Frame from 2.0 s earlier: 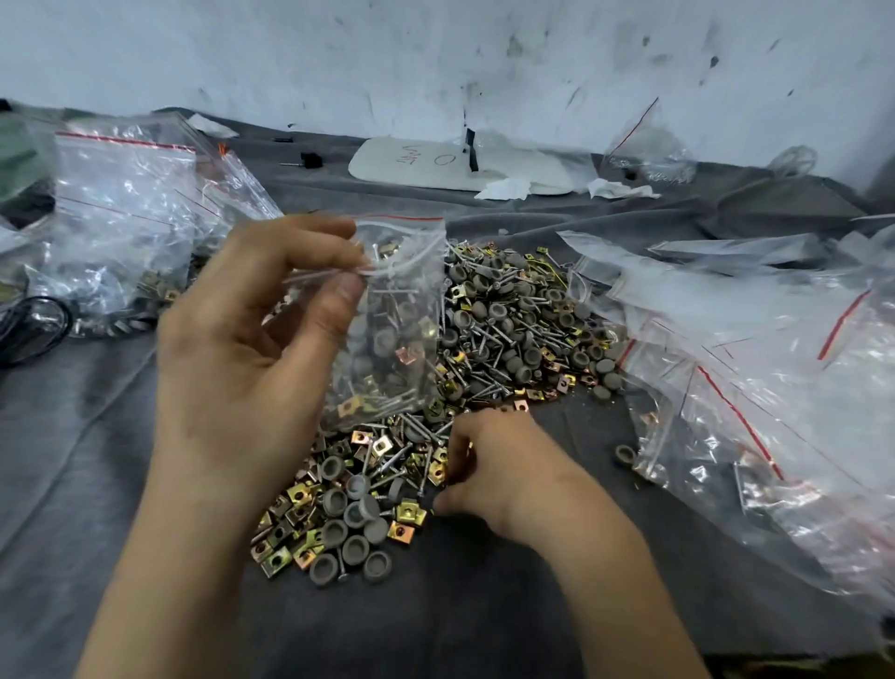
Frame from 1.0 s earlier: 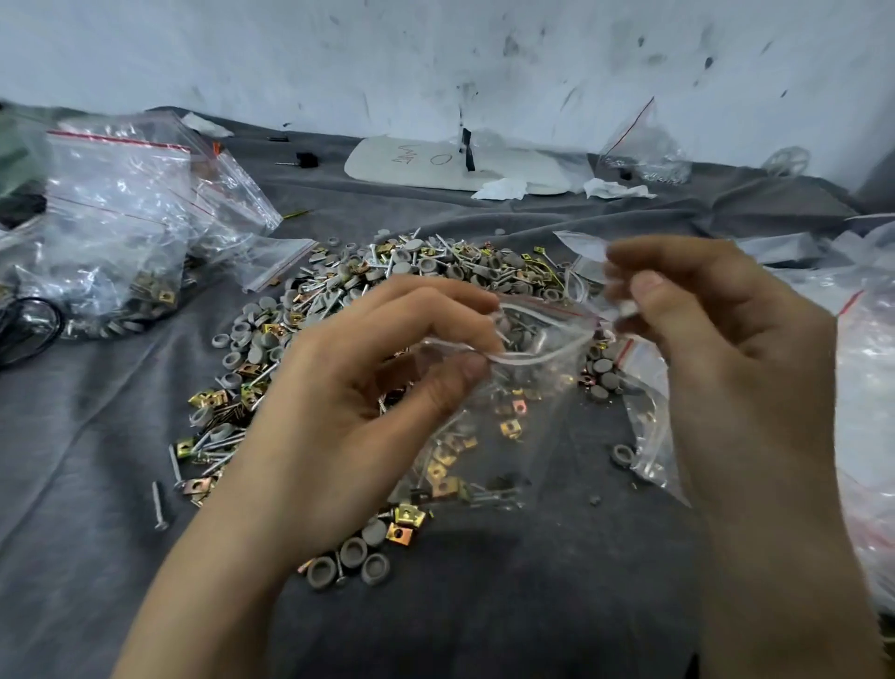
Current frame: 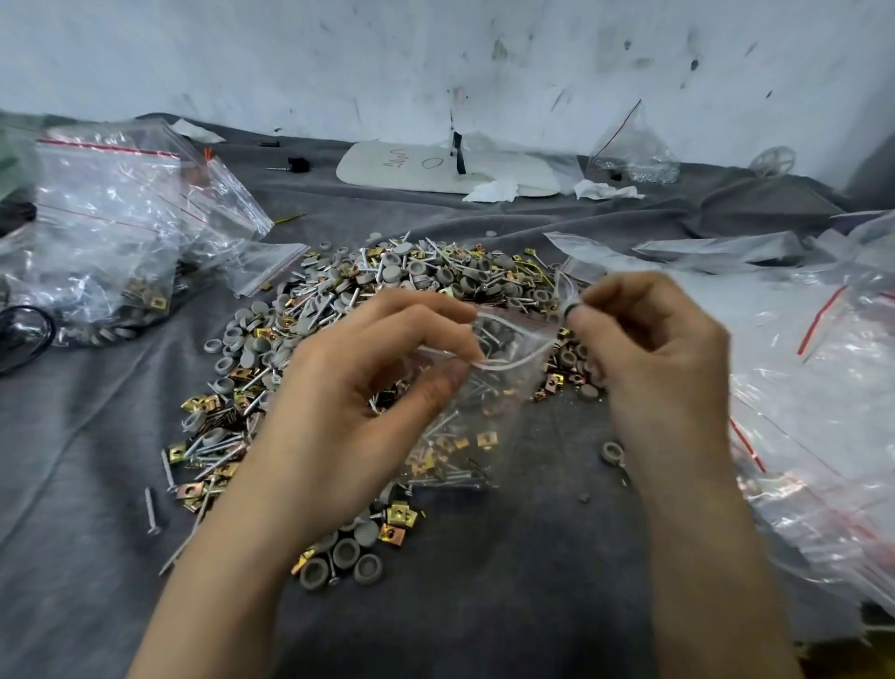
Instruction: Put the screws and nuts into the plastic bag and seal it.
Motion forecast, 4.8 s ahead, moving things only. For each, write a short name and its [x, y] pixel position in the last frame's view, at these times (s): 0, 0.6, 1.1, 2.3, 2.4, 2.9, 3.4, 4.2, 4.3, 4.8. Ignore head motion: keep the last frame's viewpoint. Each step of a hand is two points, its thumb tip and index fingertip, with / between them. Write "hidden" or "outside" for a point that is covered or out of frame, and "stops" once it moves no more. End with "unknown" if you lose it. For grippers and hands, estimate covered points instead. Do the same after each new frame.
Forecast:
clear zip bag with hardware: [475, 402] [484, 403] [489, 406] [419, 375] [425, 380] [439, 378] [357, 338] stops
grey plastic cap: [613, 452] [613, 453] [581, 304] hidden hidden hidden hidden hidden hidden hidden
grey plastic cap: hidden hidden hidden hidden [505, 325] [552, 294] hidden hidden hidden hidden
left hand: [472, 362]/[490, 364] [474, 364]/[492, 365] [483, 370]/[501, 370] [404, 327]/[414, 327] [415, 330]/[432, 328] [423, 332]/[441, 324] [325, 284]/[338, 278] [321, 283]/[333, 271] [318, 280]/[330, 268] [321, 285]/[330, 275]
right hand: [563, 305]/[577, 298] [588, 441]/[578, 425] [557, 310]/[589, 282] [470, 378]/[476, 383] [497, 321]/[500, 320] [549, 290]/[543, 267] [449, 402]/[442, 382] [436, 413]/[433, 394] [444, 419]/[442, 402] [474, 376]/[477, 384]

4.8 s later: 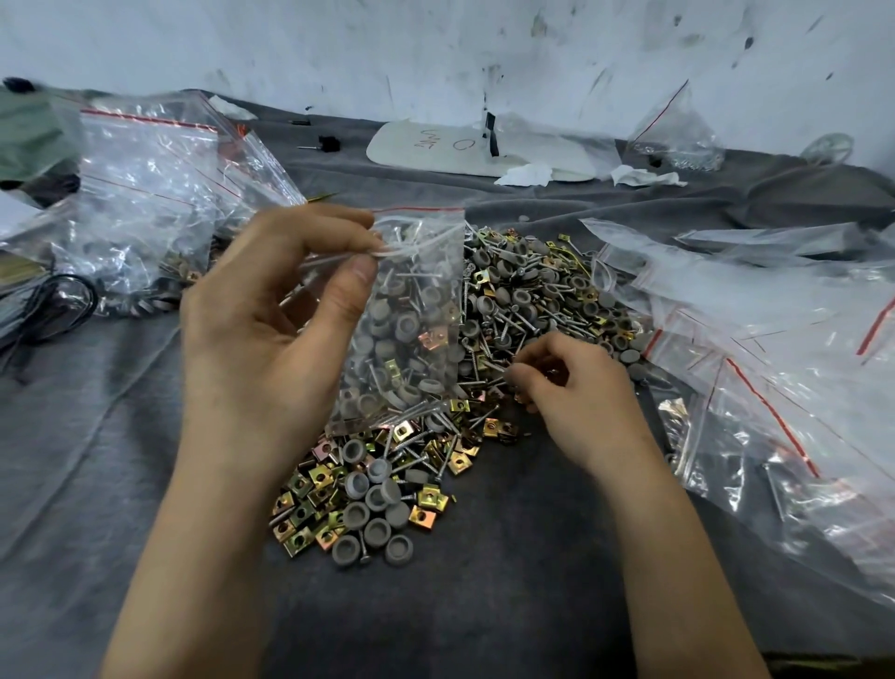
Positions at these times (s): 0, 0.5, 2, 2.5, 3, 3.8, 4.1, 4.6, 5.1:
clear zip bag with hardware: [400, 316] [424, 332] [447, 354] [473, 382] [367, 292] [397, 318] [488, 400] [482, 417] [517, 390]
grey plastic cap: hidden hidden hidden hidden hidden [501, 336] [570, 253] hidden hidden
left hand: [367, 258]/[378, 248] [405, 277]/[427, 278] [434, 294]/[452, 295] [477, 317]/[499, 318] [326, 231]/[329, 223] [369, 249]/[378, 235] [499, 328]/[514, 330] [496, 339]/[513, 327] [455, 341]/[455, 337]
right hand: [508, 362]/[512, 370] [543, 315]/[544, 305] [492, 318]/[501, 312] [538, 262]/[531, 250] [395, 475]/[401, 461] [492, 343]/[496, 323] [556, 260]/[595, 230] [548, 360]/[533, 329] [595, 343]/[597, 301]

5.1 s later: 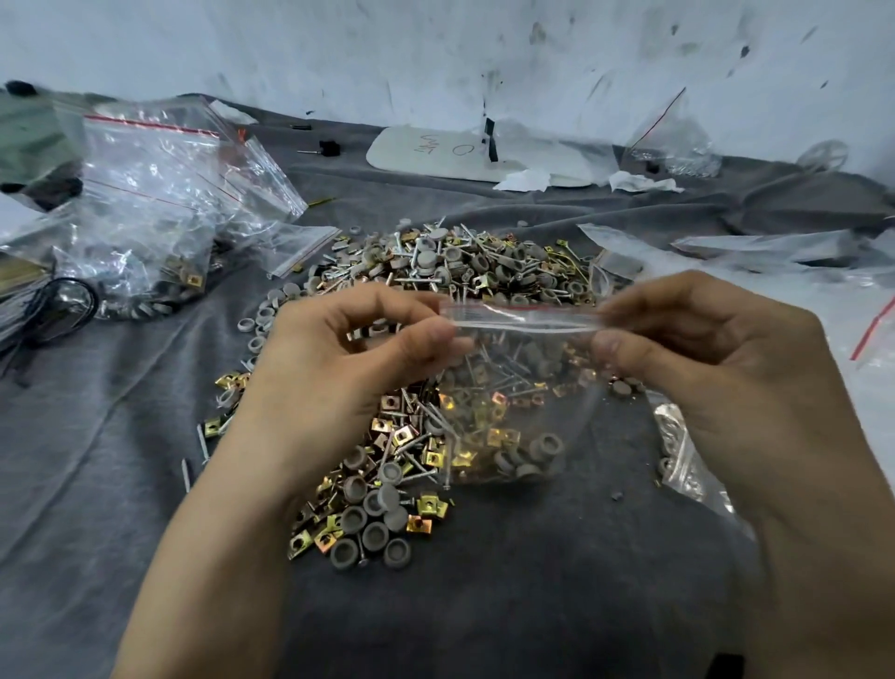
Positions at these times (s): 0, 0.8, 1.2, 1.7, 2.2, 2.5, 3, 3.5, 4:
clear zip bag with hardware: [515, 395] [525, 399] [524, 403] [525, 412] [531, 417] [529, 413] [517, 406] [514, 401] [513, 397]
left hand: [454, 346]/[454, 342] [487, 341]/[479, 351] [506, 341]/[497, 352] [527, 357]/[526, 360] [543, 368]/[533, 369] [536, 355]/[528, 359] [527, 348]/[511, 358] [509, 342]/[508, 346] [479, 315]/[507, 320]
right hand: [591, 349]/[593, 307] [625, 354]/[601, 334] [578, 363]/[565, 335] [557, 370]/[557, 353] [529, 373]/[542, 362] [546, 368]/[560, 356] [579, 365]/[572, 343] [582, 366]/[574, 343] [621, 350]/[600, 332]

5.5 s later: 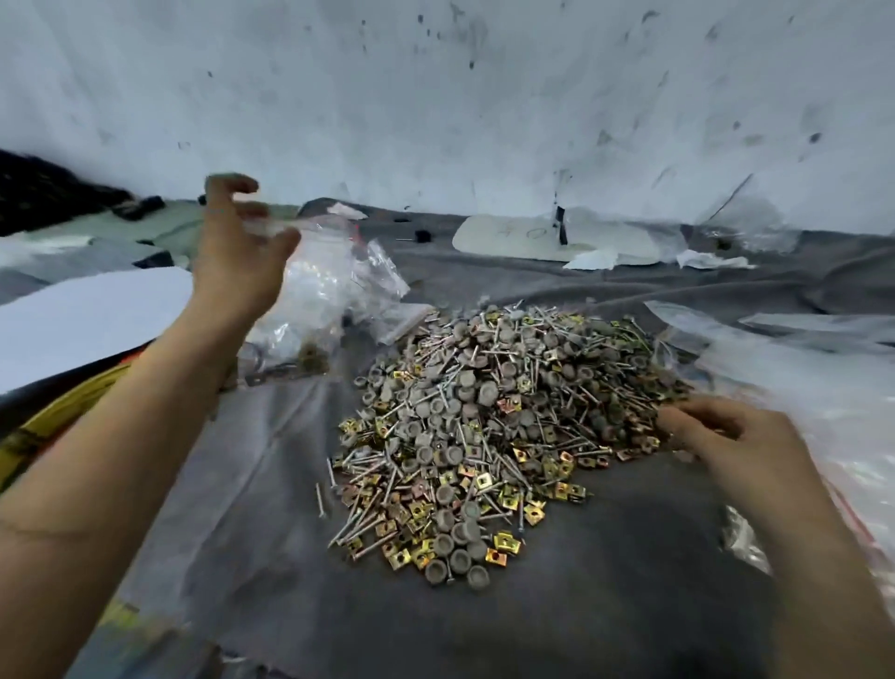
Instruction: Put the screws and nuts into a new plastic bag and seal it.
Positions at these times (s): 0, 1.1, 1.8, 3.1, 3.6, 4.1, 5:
clear zip bag with hardware: [287, 308] [303, 348] stops
clear zip bag with red stripe: hidden hidden [649, 410] [644, 545] [650, 488] [602, 430] [612, 561]
left hand: [294, 231]/[273, 197] [586, 434]/[613, 411] [589, 408]/[587, 375] [618, 514]/[633, 429] [587, 448]/[619, 464] [491, 384]/[529, 365] [578, 463]/[577, 484]
right hand: [654, 409]/[661, 416] [689, 436]/[698, 430] [712, 417]/[697, 389] [657, 513]/[641, 481] [697, 450]/[682, 437] [594, 409]/[586, 405] [624, 414]/[622, 395]

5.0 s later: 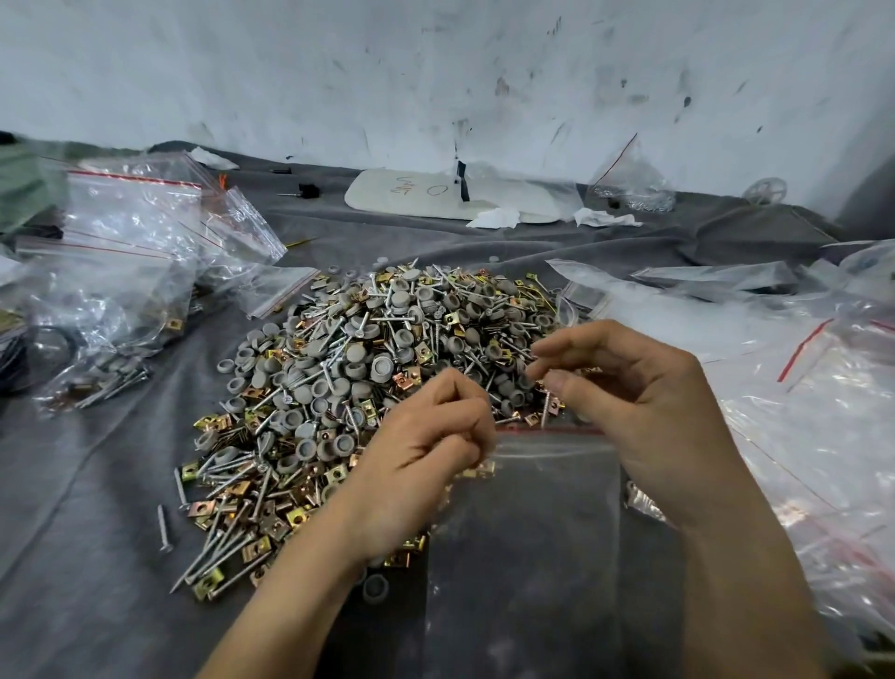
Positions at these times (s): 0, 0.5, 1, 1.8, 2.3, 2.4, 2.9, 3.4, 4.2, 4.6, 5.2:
clear zip bag with red stripe: [524, 553] [539, 520] [485, 483] [532, 551] [533, 541] [527, 536] [477, 501] [498, 545] [498, 542] [496, 522] [461, 495]
silver screw: [545, 403] [505, 434] [442, 629] [461, 669] [469, 667] [465, 665] [431, 643] [427, 678] [418, 673] [423, 661] [406, 640]
silver screw: hidden hidden hidden [533, 388] outside outside [468, 658] outside outside outside [445, 662]
silver screw: hidden hidden hidden hidden hidden hidden hidden [563, 338] [437, 665] [441, 653] [425, 630]
left hand: [484, 443]/[484, 466] [464, 396]/[486, 409] [391, 369]/[426, 370] [486, 418]/[495, 431] [464, 407]/[479, 424] [461, 406]/[473, 418] [391, 372]/[417, 390] [441, 395]/[450, 421] [434, 387]/[446, 410] [414, 375]/[431, 399] [371, 364]/[398, 384]
right hand: [533, 380]/[530, 358] [569, 352]/[557, 357] [507, 414]/[508, 406] [537, 379]/[526, 371] [574, 346]/[559, 325] [572, 348]/[546, 345] [474, 431]/[489, 430] [586, 325]/[592, 320] [543, 346]/[527, 362] [537, 369]/[528, 368] [473, 401]/[492, 415]

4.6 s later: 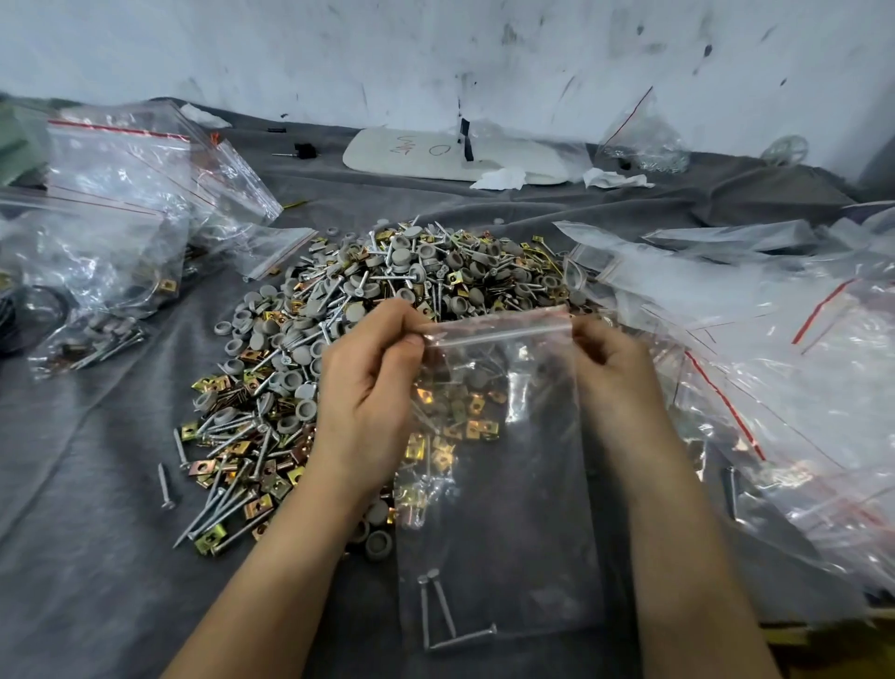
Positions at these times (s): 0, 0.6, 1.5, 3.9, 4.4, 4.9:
clear zip bag with red stripe: [499, 479] [464, 453] [503, 519] [474, 478] [483, 497] [491, 506]
silver screw: [425, 612] [409, 592] [408, 643] [400, 609] [404, 620] [408, 624]
silver screw: [463, 638] [448, 613] [441, 678] [429, 639] [431, 655] [435, 658]
silver screw: [443, 605] [427, 582] [428, 638] [417, 603] [421, 613] [425, 619]
silver screw: hidden hidden [533, 340] [428, 600] [432, 613] [438, 619]
silver screw: hidden hidden hidden hidden [594, 274] [479, 350]
left hand: [415, 330]/[433, 357] [370, 321]/[399, 340] [463, 364]/[470, 388] [399, 326]/[427, 349] [439, 343]/[460, 366] [449, 346]/[461, 366]
right hand: [543, 329]/[534, 328] [476, 363]/[496, 377] [535, 305]/[536, 284] unknown

